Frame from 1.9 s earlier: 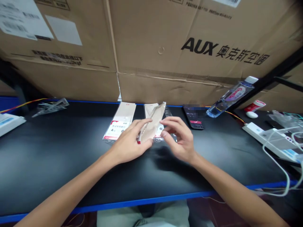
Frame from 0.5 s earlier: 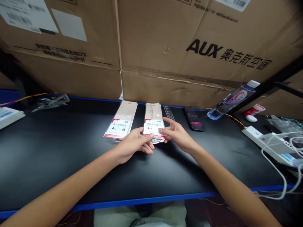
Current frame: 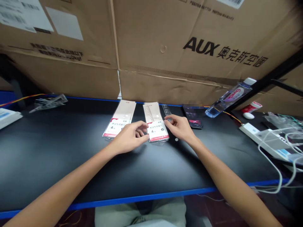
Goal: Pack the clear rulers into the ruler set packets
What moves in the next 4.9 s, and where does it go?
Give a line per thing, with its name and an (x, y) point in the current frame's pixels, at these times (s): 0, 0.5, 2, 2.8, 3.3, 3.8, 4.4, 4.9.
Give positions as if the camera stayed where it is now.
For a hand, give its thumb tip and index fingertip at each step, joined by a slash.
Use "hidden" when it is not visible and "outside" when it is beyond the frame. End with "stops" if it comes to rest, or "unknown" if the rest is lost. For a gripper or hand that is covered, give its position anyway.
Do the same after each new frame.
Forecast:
red and white ruler set packet: (120, 119) (120, 119) (128, 113) (125, 112) (125, 117) (123, 114) (141, 132) (141, 128)
clear plastic ruler: (167, 112) (171, 119) (152, 131) (149, 127) (150, 128) (152, 131) (152, 128) (147, 124)
left hand: (150, 136)/(149, 130) (149, 136)/(150, 129) (128, 108)/(125, 102) (131, 118)/(127, 100) (130, 120)/(131, 104) (126, 122)/(128, 102) (145, 138)/(145, 117) (145, 131)/(142, 114)
right hand: (165, 122)/(163, 121) (172, 121)/(172, 115) (152, 139)/(147, 135) (154, 138)/(148, 132) (154, 136)/(148, 130) (155, 134)/(149, 130) (152, 133)/(152, 134) (155, 133)/(154, 128)

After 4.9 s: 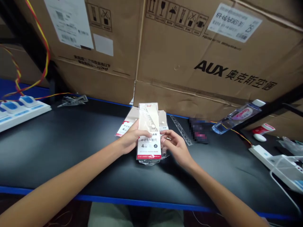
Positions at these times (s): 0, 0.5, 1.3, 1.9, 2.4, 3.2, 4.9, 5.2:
red and white ruler set packet: (149, 133) (154, 137) (160, 143) (160, 147) (161, 128) stops
red and white ruler set packet: (129, 122) (129, 122) (129, 122) (129, 122) (129, 122) (129, 122) (133, 128) (130, 128)
clear plastic ruler: (155, 131) (157, 132) (155, 134) (157, 137) (159, 124) (161, 123) hidden hidden
clear plastic ruler: (181, 130) (181, 130) (181, 130) (181, 130) (181, 130) (182, 135) (195, 174) (149, 138)
left hand: (153, 136)/(151, 120) (158, 142)/(158, 124) (163, 145)/(163, 130) (165, 146)/(165, 134) (163, 144)/(160, 142) (156, 138)/(155, 131) (137, 129)/(132, 118) (133, 128)/(128, 112)
right hand: (162, 139)/(161, 135) (164, 135)/(162, 141) (158, 146)/(157, 136) (163, 141)/(160, 137) (177, 122)/(175, 122) (181, 133)/(184, 125) (217, 210)/(203, 190) (163, 154)/(153, 160)

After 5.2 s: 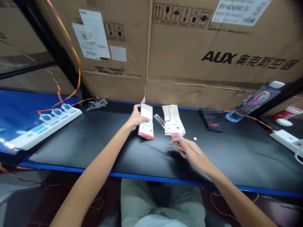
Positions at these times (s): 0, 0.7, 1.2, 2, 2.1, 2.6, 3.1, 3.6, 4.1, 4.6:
red and white ruler set packet: (146, 122) (146, 110) (154, 107) (163, 110) (164, 111) (164, 109) (168, 113) (174, 122) (170, 122) (169, 122)
clear plastic ruler: (165, 127) (161, 129) (168, 117) (179, 123) (179, 123) (178, 126) (177, 125) (181, 126) (178, 125) (174, 126)
left hand: (149, 121)/(142, 108) (148, 109)/(141, 99) (155, 108)/(148, 101) (160, 117)/(155, 104) (161, 118)/(156, 105) (160, 118)/(156, 103) (162, 124)/(162, 109) (169, 132)/(169, 118) (165, 128)/(165, 117) (166, 130)/(167, 119)
right hand: (179, 139)/(171, 146) (165, 137)/(166, 143) (171, 134)/(170, 137) (175, 128)/(176, 133) (175, 128)/(176, 133) (173, 132)/(172, 133) (172, 131)/(172, 136) (175, 127)/(169, 134) (175, 132)/(174, 133) (172, 134)/(173, 137)

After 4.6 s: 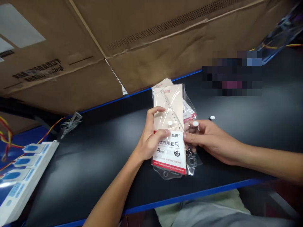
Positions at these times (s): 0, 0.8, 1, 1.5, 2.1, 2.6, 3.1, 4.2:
red and white ruler set packet: (169, 130) (180, 130) (182, 129) (185, 127) (180, 131) (183, 135) (180, 128) (179, 133)
clear plastic ruler: (179, 127) (180, 130) (178, 128) (181, 121) (171, 127) (173, 130) (167, 122) (167, 126)
left hand: (169, 131)/(163, 112) (183, 141)/(169, 113) (172, 132)/(159, 108) (167, 130)/(164, 124) (174, 138)/(173, 131) (177, 138)/(178, 127) (172, 132)/(173, 121) (173, 144)/(179, 131)
right hand: (180, 138)/(183, 138) (179, 142)/(172, 130) (179, 140)/(172, 129) (185, 123)/(181, 129) (179, 138)/(172, 125) (181, 140)/(173, 130) (198, 114)/(187, 122) (186, 128)/(182, 130)

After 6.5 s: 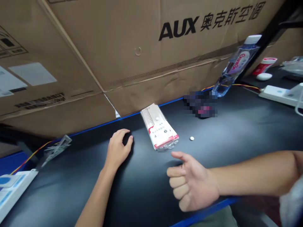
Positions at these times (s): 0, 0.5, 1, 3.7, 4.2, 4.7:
left hand: (132, 136)/(132, 132) (126, 127)/(123, 132) (118, 122)/(120, 128) (120, 120)/(124, 127) (120, 121)/(124, 128) (127, 123)/(131, 131)
right hand: (173, 154)/(187, 172) (165, 180)/(195, 191) outside unknown

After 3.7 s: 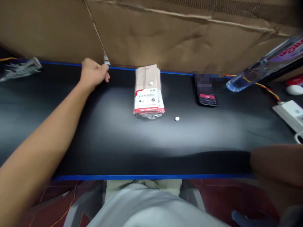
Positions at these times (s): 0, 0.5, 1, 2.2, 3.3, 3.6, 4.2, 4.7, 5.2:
red and white ruler set packet: (147, 91) (147, 91) (147, 91) (149, 93) (143, 93) (140, 102) (140, 96) (141, 97) (142, 98)
clear plastic ruler: (141, 84) (141, 84) (141, 84) (153, 87) (150, 84) (149, 90) (144, 85) (147, 84) (147, 88)
left hand: (105, 67)/(107, 78) (104, 68)/(107, 79) (111, 73)/(113, 85) (145, 97)/(145, 92) (148, 93)/(148, 89) (149, 104)/(148, 105) (144, 90)/(149, 92) (147, 94)/(150, 95) (146, 90)/(149, 91)

